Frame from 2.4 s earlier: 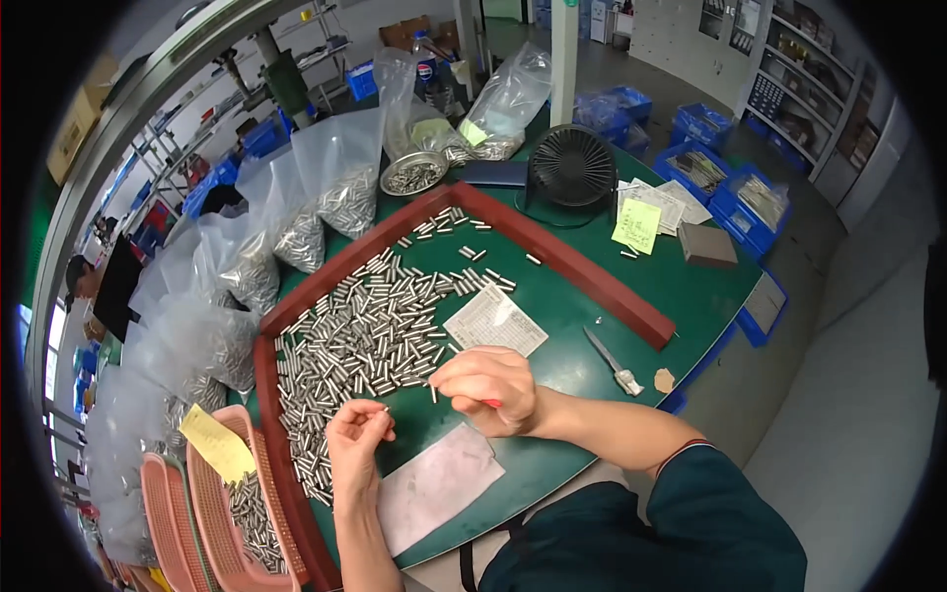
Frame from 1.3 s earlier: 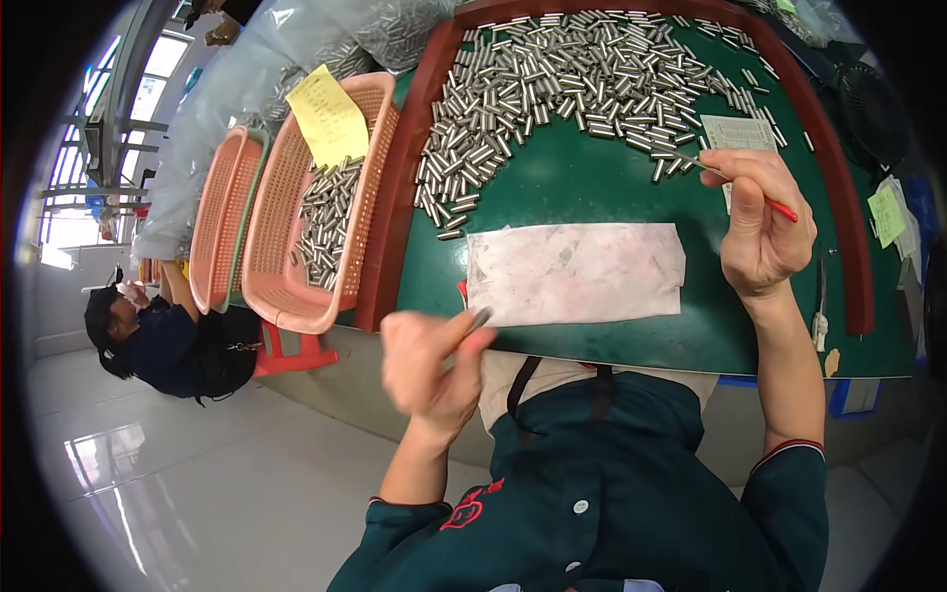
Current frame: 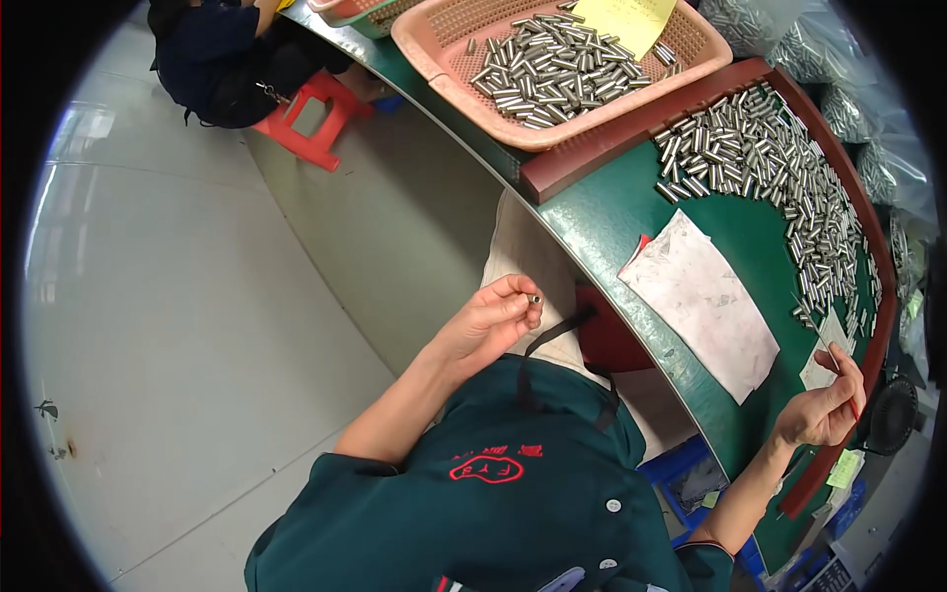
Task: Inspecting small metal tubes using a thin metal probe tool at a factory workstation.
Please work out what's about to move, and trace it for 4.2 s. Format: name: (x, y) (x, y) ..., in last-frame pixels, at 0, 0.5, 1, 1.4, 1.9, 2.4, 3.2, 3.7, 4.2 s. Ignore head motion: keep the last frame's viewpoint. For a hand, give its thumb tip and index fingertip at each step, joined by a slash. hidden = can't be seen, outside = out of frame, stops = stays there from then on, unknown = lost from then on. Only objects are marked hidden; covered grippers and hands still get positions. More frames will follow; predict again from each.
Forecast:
small metal tube: (534, 299) (535, 297) (534, 297) (518, 310) (600, 298) (641, 290) (702, 278) (723, 268) (717, 262)
left hand: (519, 300)/(525, 290) (521, 294)/(529, 294) (518, 296)/(525, 295) (509, 301)/(514, 308) (588, 303)/(591, 289) (689, 341)/(681, 326) (697, 257)/(708, 255) (717, 283)/(727, 251) (710, 276)/(721, 249)

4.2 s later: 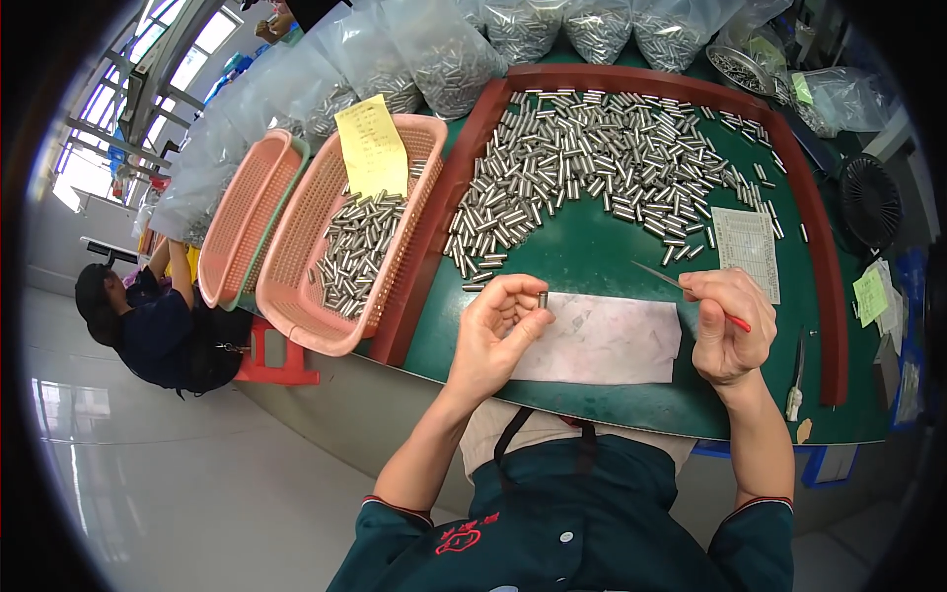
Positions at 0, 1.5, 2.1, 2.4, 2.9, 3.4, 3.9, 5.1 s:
thin metal probe with red handle: (695, 295) (709, 273) (717, 275) (722, 278) (697, 274) (693, 271) (687, 266) (695, 286)
left hand: (545, 317)/(540, 287) (614, 228)/(618, 221) (612, 226)/(620, 212) (611, 211)/(607, 209) (610, 221)/(607, 220) (621, 230)/(613, 225) (623, 231)/(624, 211) (610, 220)/(610, 205)
right hand: (691, 293)/(699, 289) (698, 271)/(708, 268) (706, 280)/(718, 273) (714, 297)/(724, 279) (680, 307)/(694, 282) (673, 299)/(691, 279) (671, 281)/(686, 260) (677, 308)/(696, 295)

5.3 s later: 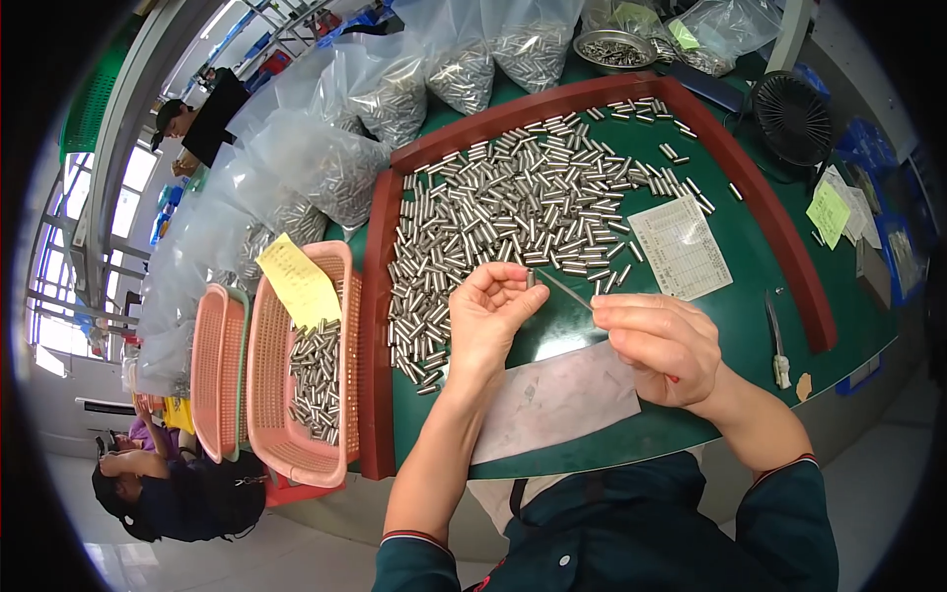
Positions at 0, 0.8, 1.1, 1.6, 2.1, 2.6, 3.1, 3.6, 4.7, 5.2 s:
thin metal probe with red handle: (608, 321) (588, 327) (595, 329) (606, 323) (620, 328) (613, 321) (609, 321) (617, 317) (625, 304) (628, 304)
small metal tube: (530, 278) (536, 278) (539, 272) (533, 270) (510, 258) (538, 266) (538, 271) (517, 263) (544, 275) (546, 277)
left hand: (540, 291)/(523, 273) (546, 289)/(528, 276) (536, 282)/(537, 271) (526, 281)/(533, 273) (507, 270)/(504, 255) (527, 276)/(533, 264) (531, 281)/(534, 268) (509, 267)/(513, 260) (536, 282)/(540, 273) (536, 284)/(544, 277)
right hand: (601, 345)/(609, 332) (590, 360)/(581, 348) (594, 360)/(592, 346) (598, 354)/(611, 330) (615, 371)/(624, 350) (603, 347)/(617, 335) (600, 355)/(612, 336) (617, 333)/(624, 320) (626, 315)/(638, 308) (628, 313)/(639, 307)

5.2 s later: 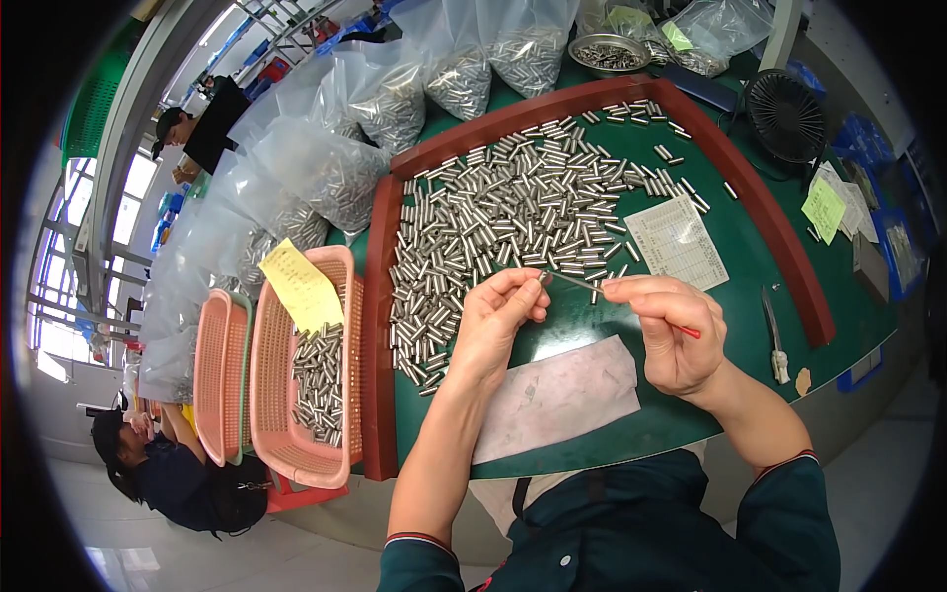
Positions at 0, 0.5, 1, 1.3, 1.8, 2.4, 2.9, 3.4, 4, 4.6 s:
thin metal probe with red handle: (623, 300) (624, 303) (620, 305) (617, 306) (621, 300) (618, 308) (613, 309) (601, 297) (599, 306) (620, 301)
left hand: (534, 284)/(541, 278) (539, 289)/(531, 272) (542, 293)/(534, 277) (540, 295)/(531, 281) (541, 295)/(534, 283) (531, 285)/(521, 274) stops

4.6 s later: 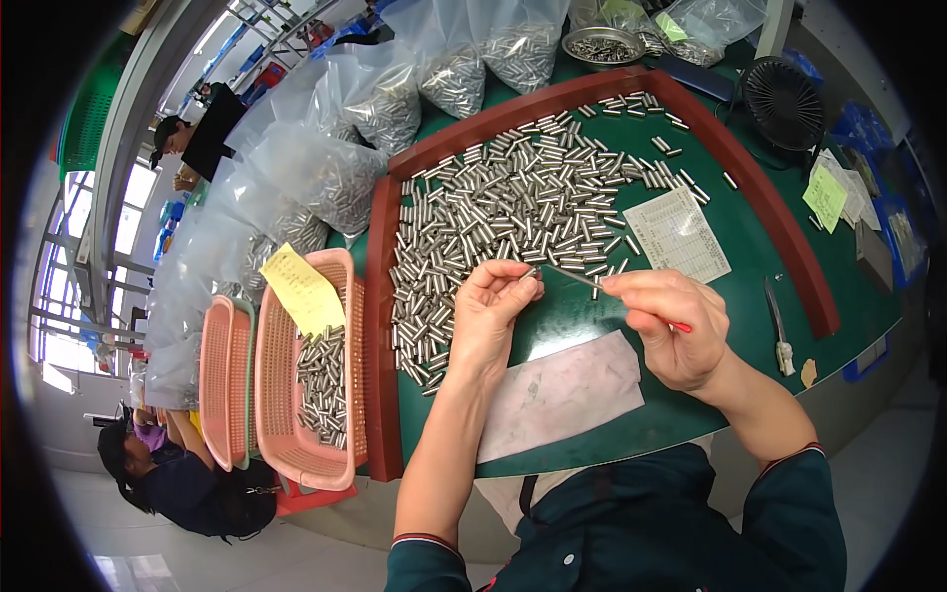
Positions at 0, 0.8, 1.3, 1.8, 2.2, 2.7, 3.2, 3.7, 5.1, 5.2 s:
thin metal probe with red handle: (618, 296) (625, 288) (626, 299) (620, 299) (603, 308) (612, 313) (628, 309) (636, 308) (603, 334) (604, 344)
small metal tube: (533, 272) (542, 279) (535, 277) (539, 280) (542, 279) (539, 274) (525, 266) (518, 264) (475, 506) (482, 496)
left hand: (529, 283)/(519, 268) (536, 286)/(530, 273) (527, 287)/(521, 274) (532, 289)/(526, 276) (543, 292)/(534, 278) (537, 287)/(528, 272) (516, 274)/(511, 261) (508, 271)/(507, 265) (456, 507)/(476, 509) (467, 498)/(481, 495)
right hand: (610, 316)/(627, 295) (622, 299)/(634, 282) (628, 319)/(640, 302) (616, 317)/(636, 303) (598, 329)/(604, 312) (596, 350)/(620, 320) (604, 344)/(628, 315) (606, 337)/(635, 307) (643, 355)/(637, 317) (643, 367)/(636, 326)

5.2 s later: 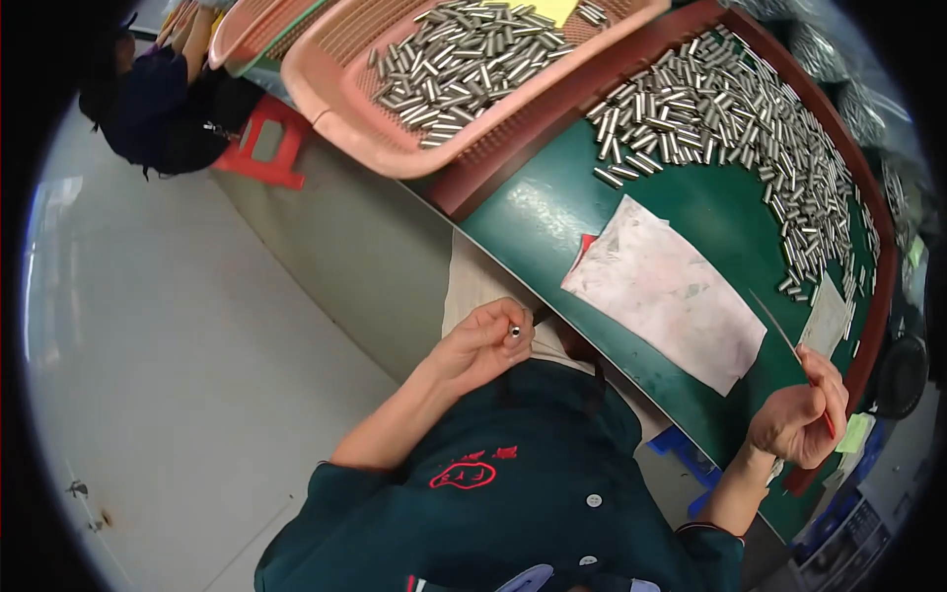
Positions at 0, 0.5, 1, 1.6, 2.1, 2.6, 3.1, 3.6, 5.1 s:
thin metal probe with red handle: (799, 358) (782, 348) (785, 350) (786, 350) (788, 354) (781, 337) (826, 357) (808, 338) (813, 346)
small metal tube: (515, 332) (522, 318) (523, 317) (521, 319) (572, 312) (759, 226) (741, 246) stops
left hand: (498, 319)/(513, 328) (508, 313)/(519, 319) (509, 313)/(520, 317) (503, 317)/(513, 319) (559, 326)/(561, 302) (749, 222)/(755, 215) (733, 240)/(736, 230) (727, 246)/(732, 235) (723, 242)/(730, 234)
right hand: (811, 410)/(827, 380) (804, 381)/(811, 354) (809, 379)/(816, 352) (808, 378)/(817, 350) (795, 362)/(800, 345) (772, 320)/(780, 338) (827, 349)/(820, 332) (807, 331)/(796, 316) (814, 337)/(808, 317)

